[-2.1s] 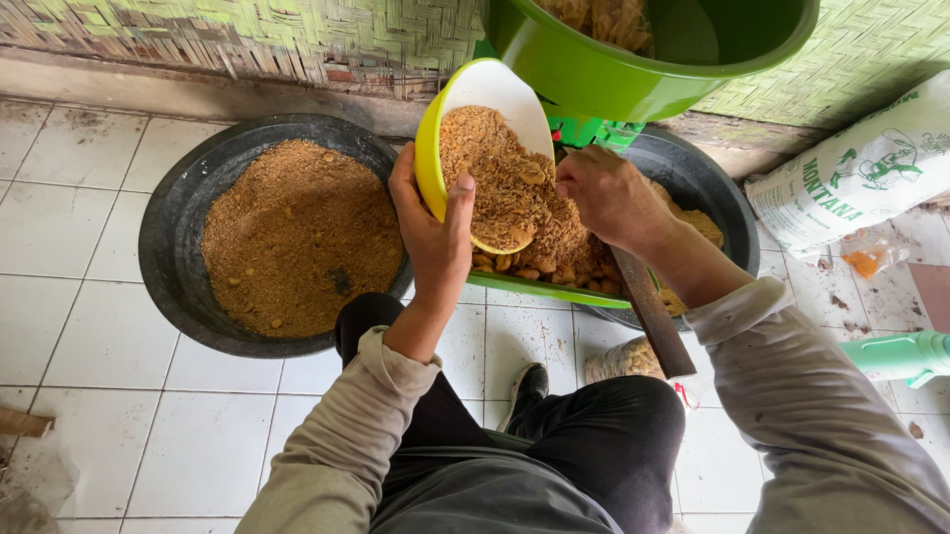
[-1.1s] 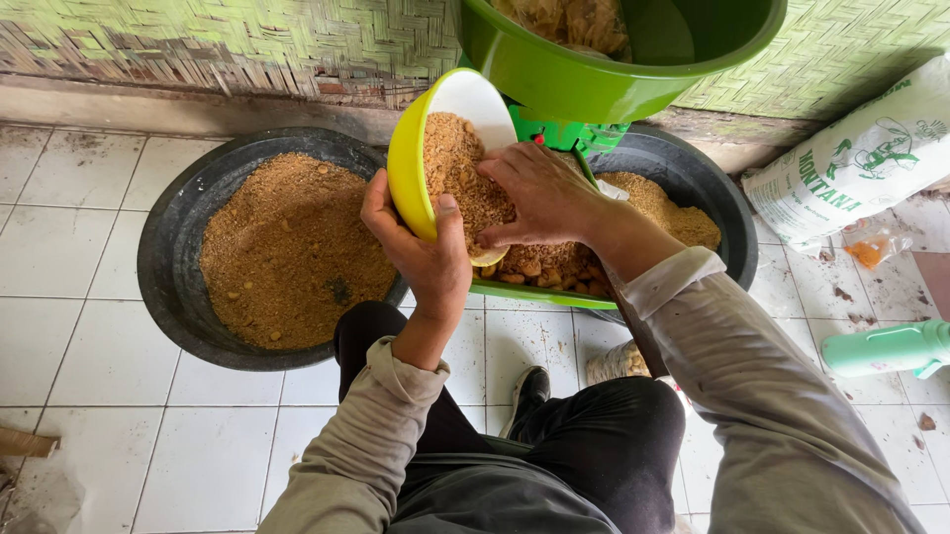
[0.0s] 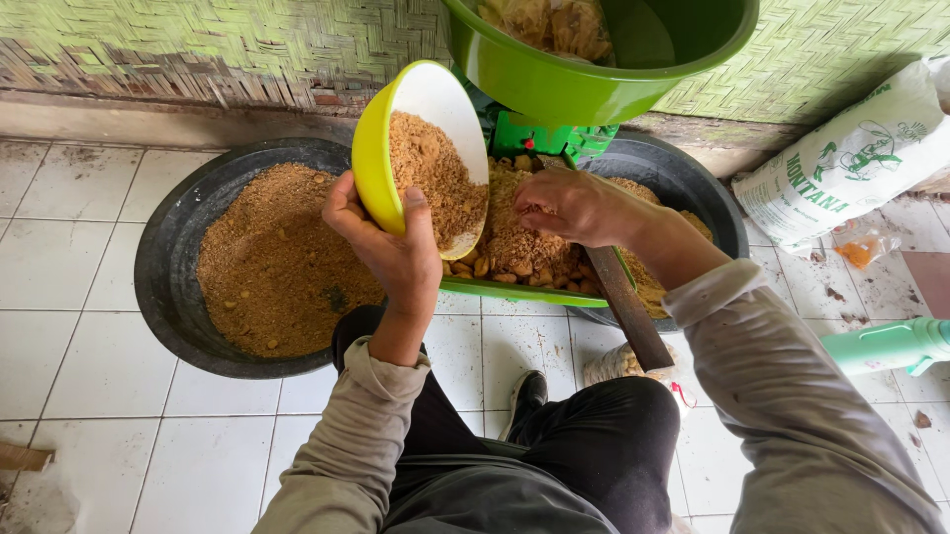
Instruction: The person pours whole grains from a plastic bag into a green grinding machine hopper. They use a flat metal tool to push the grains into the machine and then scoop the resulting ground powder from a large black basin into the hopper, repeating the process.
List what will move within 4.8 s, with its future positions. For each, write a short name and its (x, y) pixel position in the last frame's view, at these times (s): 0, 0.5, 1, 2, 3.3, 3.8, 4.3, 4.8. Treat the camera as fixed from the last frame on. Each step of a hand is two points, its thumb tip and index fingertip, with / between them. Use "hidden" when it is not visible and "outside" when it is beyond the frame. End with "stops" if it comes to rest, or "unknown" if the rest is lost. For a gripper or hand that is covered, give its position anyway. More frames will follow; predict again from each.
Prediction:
left hand: (411, 190)/(354, 174) (387, 194)/(331, 176) (403, 198)/(349, 176) (416, 202)/(369, 181) (413, 198)/(356, 172) (422, 210)/(362, 178) (413, 204)/(350, 172) (404, 204)/(344, 171)
right hand: (522, 224)/(517, 210) (504, 236)/(511, 218) (476, 218)/(473, 157) (472, 220)/(464, 188) (466, 232)/(456, 205) (433, 235)/(435, 202) (476, 234)/(471, 207) (498, 220)/(488, 200)

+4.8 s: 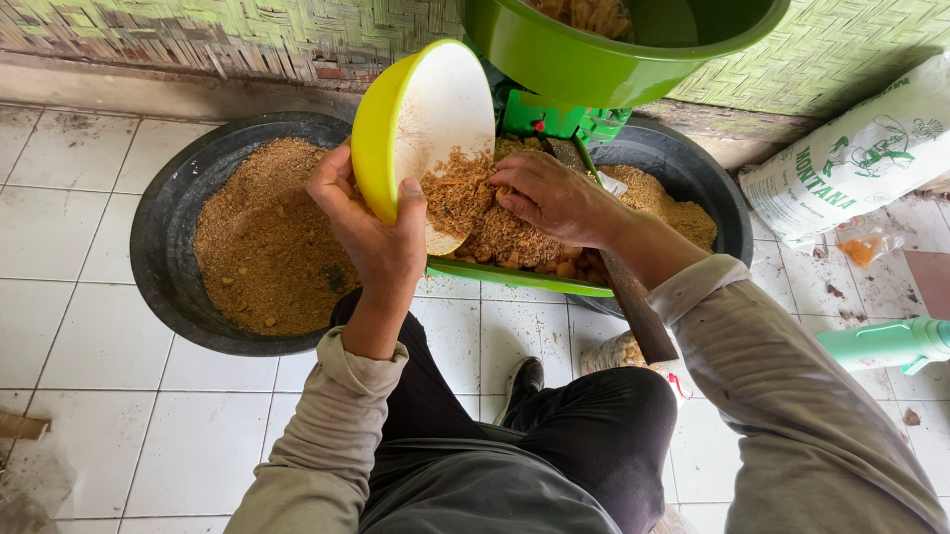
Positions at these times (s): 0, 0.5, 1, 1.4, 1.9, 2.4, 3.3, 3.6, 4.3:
yellow plastic bowl with white inside: (423, 144) (436, 142) (499, 159) (497, 156) (513, 151) (528, 147) (475, 115) (223, 146) (215, 261)
left hand: (409, 184)/(348, 147) (435, 207)/(374, 166) (481, 238)/(428, 192) (469, 231)/(415, 183) (478, 236)/(423, 172) (483, 240)/(431, 162) (429, 195)/(352, 146) (205, 215)/(155, 212) (182, 246)/(155, 305)
right hand: (504, 205)/(494, 183) (489, 182)/(459, 156) (508, 177)/(489, 164) (496, 190)/(465, 182) (518, 200)/(477, 191) (512, 195)/(491, 185) (552, 185)/(538, 160) (819, 241)/(808, 236) (529, 334)/(543, 330)

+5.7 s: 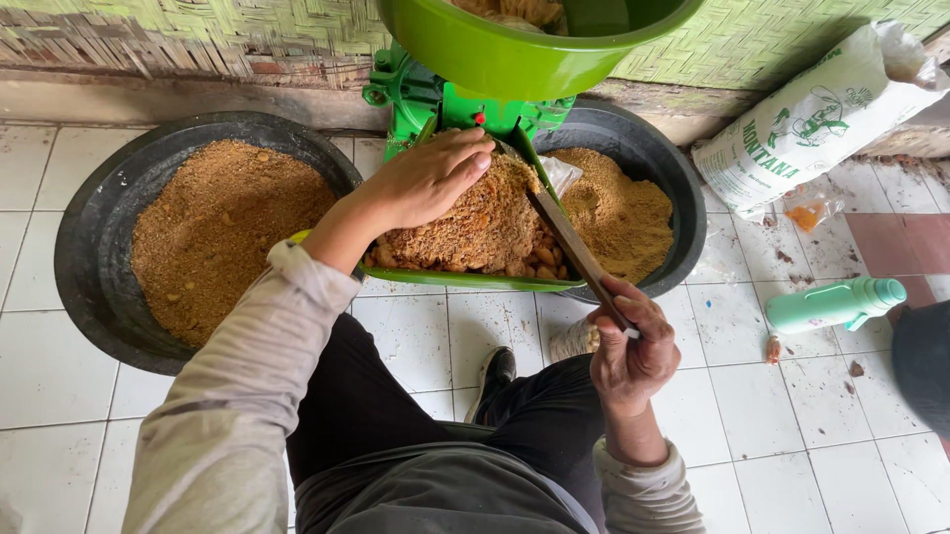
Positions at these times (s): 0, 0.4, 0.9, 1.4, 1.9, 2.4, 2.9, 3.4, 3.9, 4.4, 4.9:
long flat dark bar tool: (572, 245) (587, 241) (621, 220) (624, 118) (613, 106) (596, 77) (598, 71) (611, 56) outside outside outside
left hand: (479, 161)/(483, 142) (478, 142)/(485, 143) (482, 134)/(482, 149) (477, 137)/(471, 149) (467, 148)/(467, 154) (446, 154)/(459, 158) (449, 174)/(456, 162) (447, 177)/(455, 164) (449, 189)/(458, 174) stops
right hand: (600, 325)/(621, 304) (611, 318)/(637, 299) (699, 331)/(718, 306) (605, 200)/(629, 185) (608, 161)/(654, 171) (598, 106)/(638, 122) (591, 109)/(627, 127) (604, 134)/(643, 147) (651, 147)/(690, 155) (617, 158)/(659, 159) (613, 173)/(655, 172)

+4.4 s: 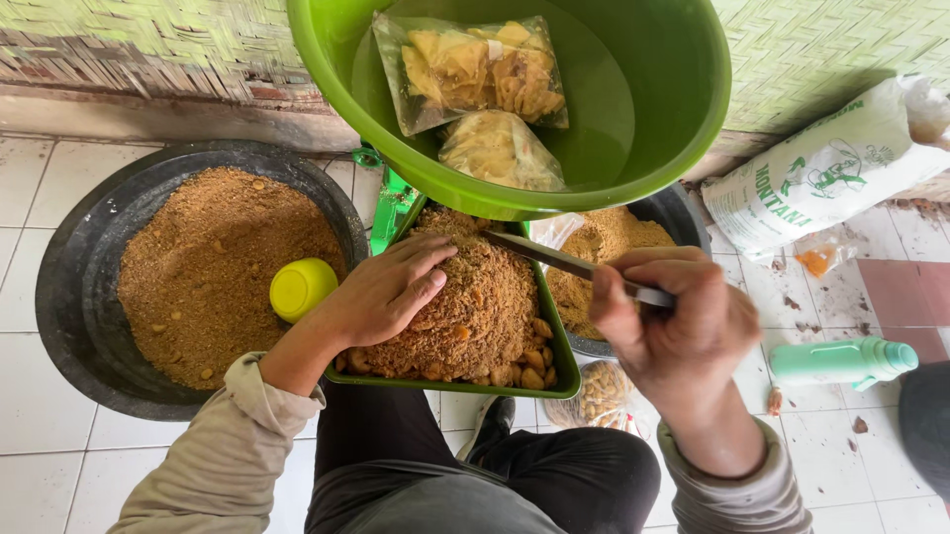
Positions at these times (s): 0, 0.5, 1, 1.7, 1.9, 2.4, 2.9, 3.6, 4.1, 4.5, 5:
long flat dark bar tool: (573, 266) (575, 277) (571, 276) (592, 266) (558, 255) (558, 276) (570, 283) (574, 292) (550, 298) (560, 314) (560, 314)
left hand: (440, 277)/(450, 248) (439, 275)/(451, 248) (440, 270)/(451, 245) (438, 273)/(450, 247) (436, 275)/(449, 249) (436, 277)/(448, 251) (436, 270)/(449, 242) (429, 187)/(432, 190) (442, 208)/(437, 203) (438, 187)/(434, 179) (441, 174)/(446, 173)
right hand: (612, 284)/(658, 286) (608, 299)/(653, 299) (615, 290)/(660, 292) (619, 268)/(666, 275) (585, 276)/(635, 276) (585, 311)/(649, 306) (584, 316)/(633, 314) (591, 325)/(646, 316) (637, 479)/(604, 352) (607, 262)/(600, 250) (519, 205)/(517, 201)

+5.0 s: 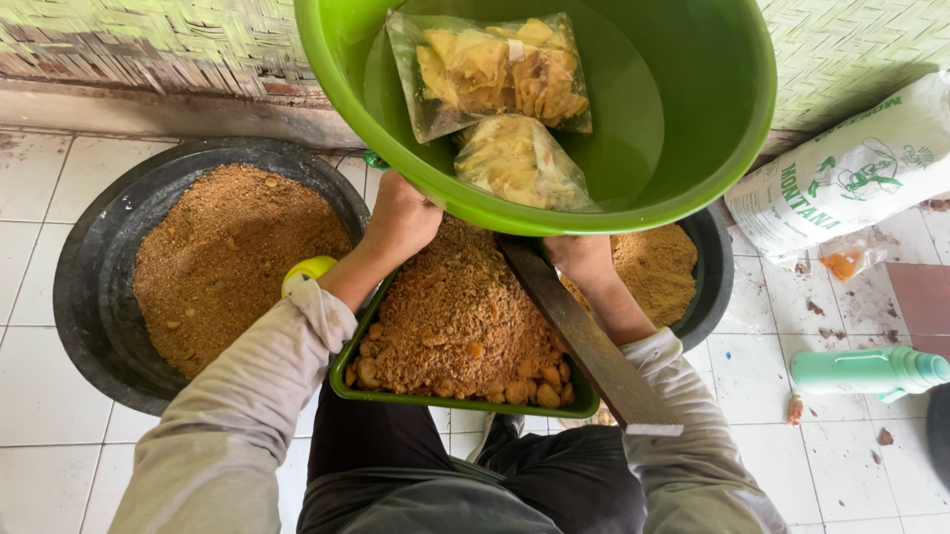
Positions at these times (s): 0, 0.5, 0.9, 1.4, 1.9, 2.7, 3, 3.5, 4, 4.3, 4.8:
left hand: (455, 177)/(460, 176) (454, 192)/(453, 191) (455, 194)/(457, 183) (458, 193)/(459, 184) (460, 188)/(462, 186) (460, 191)/(460, 191) (456, 191)/(457, 188) (458, 190)/(460, 181) (452, 188)/(454, 173) (452, 188)/(454, 166) (433, 256)/(442, 226)
right hand: (535, 209)/(533, 205) (556, 185)/(510, 179) (529, 174)/(493, 180) (517, 168)/(477, 185) (538, 209)/(527, 174) (523, 194)/(507, 193) (517, 182)/(482, 184) (516, 167)/(481, 184) (521, 176)/(483, 183) (541, 160)/(484, 175) (607, 403)/(630, 341)

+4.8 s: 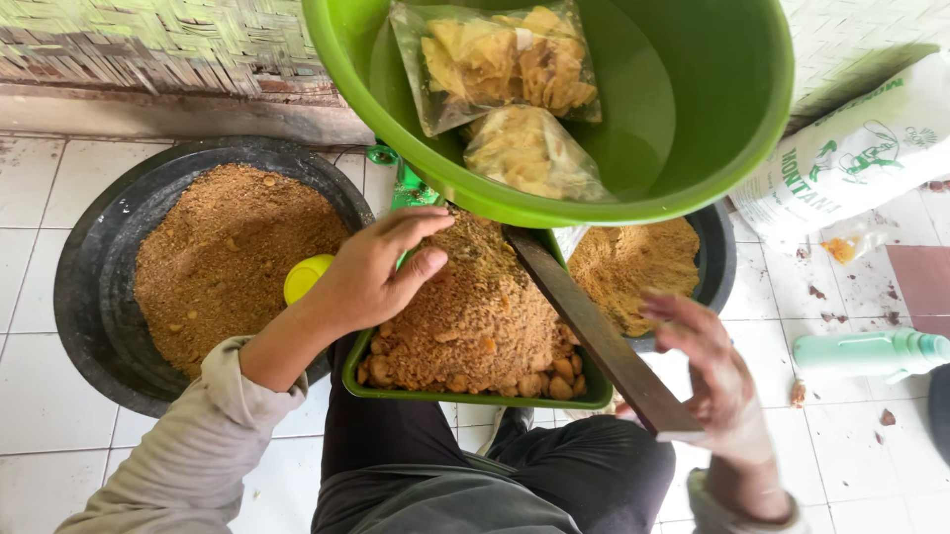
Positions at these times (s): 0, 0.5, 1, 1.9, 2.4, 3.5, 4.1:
long flat dark bar tool: (597, 329) (679, 348) (680, 344) (645, 319) (619, 287) (605, 310) (629, 326)
left hand: (440, 252)/(448, 221) (529, 228)/(538, 201) (507, 203)/(492, 209) (482, 201)/(483, 196) (493, 214)/(500, 190) (498, 218)/(503, 204) (513, 221)/(523, 196)
right hand: (620, 394)/(643, 332) (721, 401)/(752, 370) (697, 402)/(723, 368) (702, 316)/(689, 319) (680, 316)/(676, 311) (639, 350)/(648, 338) (746, 426)/(742, 391)

